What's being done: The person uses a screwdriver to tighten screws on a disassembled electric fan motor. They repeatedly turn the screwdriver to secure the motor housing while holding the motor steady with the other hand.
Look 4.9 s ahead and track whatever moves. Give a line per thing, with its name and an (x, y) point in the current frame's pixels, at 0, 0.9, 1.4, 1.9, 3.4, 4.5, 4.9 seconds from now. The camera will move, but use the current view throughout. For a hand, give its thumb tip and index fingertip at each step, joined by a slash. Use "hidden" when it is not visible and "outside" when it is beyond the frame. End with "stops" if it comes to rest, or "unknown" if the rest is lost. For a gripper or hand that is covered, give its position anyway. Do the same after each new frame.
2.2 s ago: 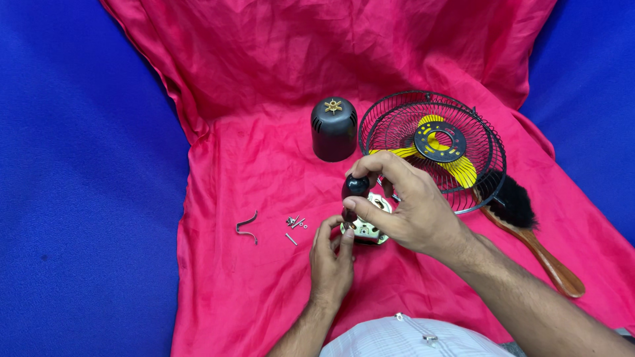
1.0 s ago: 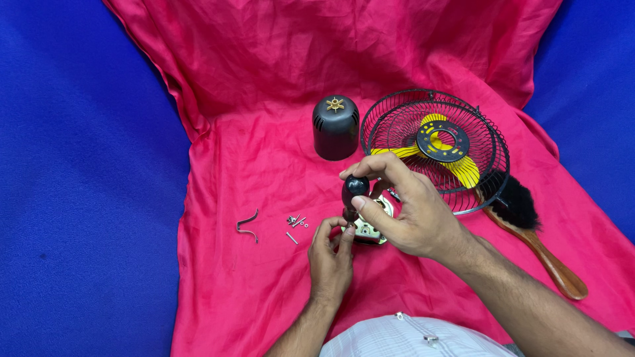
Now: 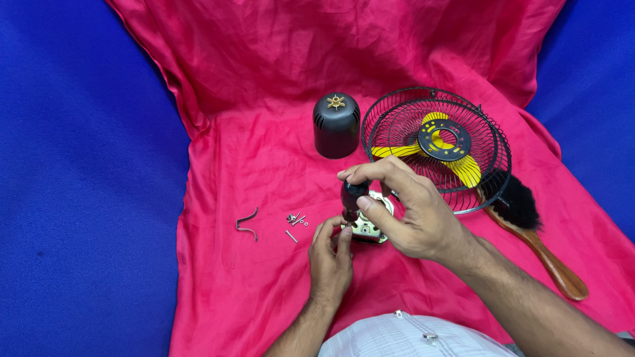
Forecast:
right hand: (363, 204)/(355, 181) (362, 207)/(366, 183) (364, 210)/(356, 187) (363, 212)/(350, 190) (343, 221)/(351, 186) (360, 215)/(349, 191) (360, 214)/(347, 198)

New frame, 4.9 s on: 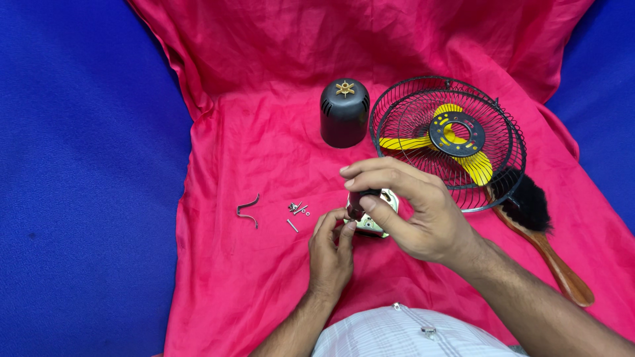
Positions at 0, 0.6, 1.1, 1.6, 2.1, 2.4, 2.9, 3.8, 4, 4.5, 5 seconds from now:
right hand: (366, 204)/(354, 186) (368, 200)/(358, 175) (358, 210)/(365, 176) (376, 202)/(363, 177) (361, 212)/(375, 177) (360, 211)/(368, 178) (373, 206)/(361, 177) (360, 208)/(371, 172) (379, 190)/(374, 172) (375, 196)/(363, 175) (361, 207)/(369, 179)

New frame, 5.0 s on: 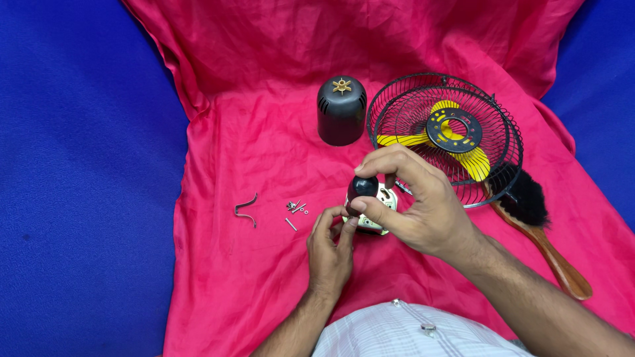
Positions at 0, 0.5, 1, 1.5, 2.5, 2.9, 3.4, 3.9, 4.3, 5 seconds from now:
right hand: (358, 206)/(366, 178) (365, 209)/(353, 185) (358, 209)/(361, 172) (375, 198)/(371, 171) (346, 214)/(355, 174) (369, 198)/(357, 170) (361, 206)/(341, 181) (351, 212)/(355, 175) (367, 204)/(355, 175) (362, 203)/(354, 166)

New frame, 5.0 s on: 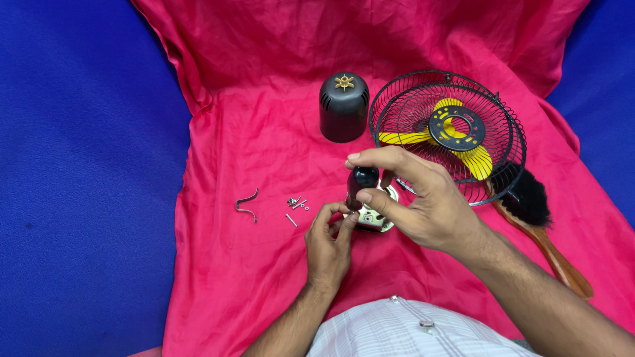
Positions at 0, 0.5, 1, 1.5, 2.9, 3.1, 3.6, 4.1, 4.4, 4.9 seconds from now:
right hand: (363, 197)/(356, 161) (364, 200)/(353, 170) (363, 194)/(358, 161) (344, 200)/(369, 162) (350, 216)/(352, 173) (363, 204)/(348, 162) (355, 204)/(342, 172) (354, 199)/(347, 162) (353, 198)/(349, 161) (353, 197)/(352, 160)

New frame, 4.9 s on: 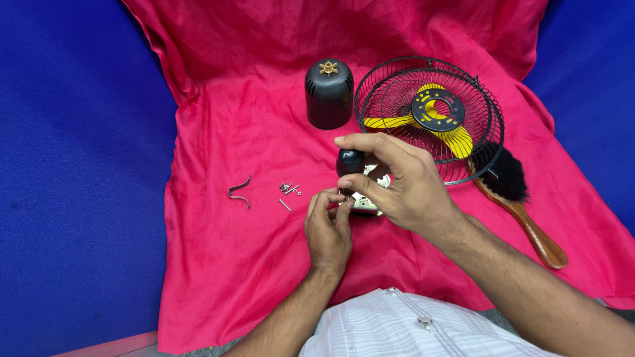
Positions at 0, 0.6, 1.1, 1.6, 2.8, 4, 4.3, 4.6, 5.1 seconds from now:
black-handled screwdriver: (349, 168) (357, 162) (355, 161) (364, 148) (408, 172) (408, 199) (405, 193) (398, 187) (390, 179)
left hand: (349, 200)/(342, 199) (352, 201)/(346, 198) (354, 200)/(348, 193) (356, 203)/(344, 191) (351, 187)/(335, 182) (359, 175)/(353, 184) (360, 180)/(362, 193) (355, 185)/(360, 193) (353, 189)/(344, 200)
right hand: (345, 182)/(343, 143) (340, 179)/(360, 137) (348, 179)/(356, 132) (356, 160)/(373, 113) (390, 149)/(383, 128) (372, 189)/(384, 164) (370, 183)/(384, 162) (363, 179)/(375, 162) (360, 178)/(368, 154)

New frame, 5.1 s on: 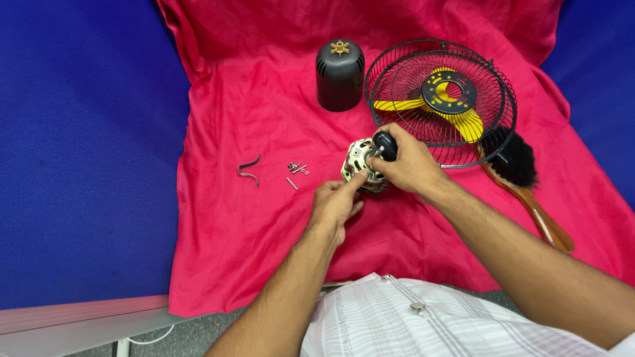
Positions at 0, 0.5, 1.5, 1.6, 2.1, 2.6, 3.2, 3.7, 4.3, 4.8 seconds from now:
black-handled screwdriver: (400, 165) (397, 172) (402, 175) (403, 175) (404, 175) (403, 175) (400, 163) (370, 168) (345, 175) (329, 168)
metal fan motor: (367, 166) (365, 170) (368, 178) stops
long silver bolt: (300, 169) (300, 169) (300, 169) (300, 169) (300, 175) (309, 165) (333, 158) (342, 164) hidden hidden
left hand: (362, 173)/(352, 184) (361, 179)/(355, 195) (324, 186)/(322, 187) (316, 185)/(310, 185) (298, 182)/(290, 176) (307, 171)/(301, 172) (330, 155)/(323, 164) (343, 161)/(338, 170) (317, 177)/(313, 172) (309, 179)/(304, 171)
right hand: (369, 162)/(379, 138) (366, 171)/(376, 149) (368, 174)/(380, 158) (368, 174)/(381, 158) (369, 173)/(381, 155) (369, 174)/(380, 155) (372, 165)/(378, 140) (352, 172)/(357, 163) (335, 182)/(341, 174) (332, 183)/(329, 172)

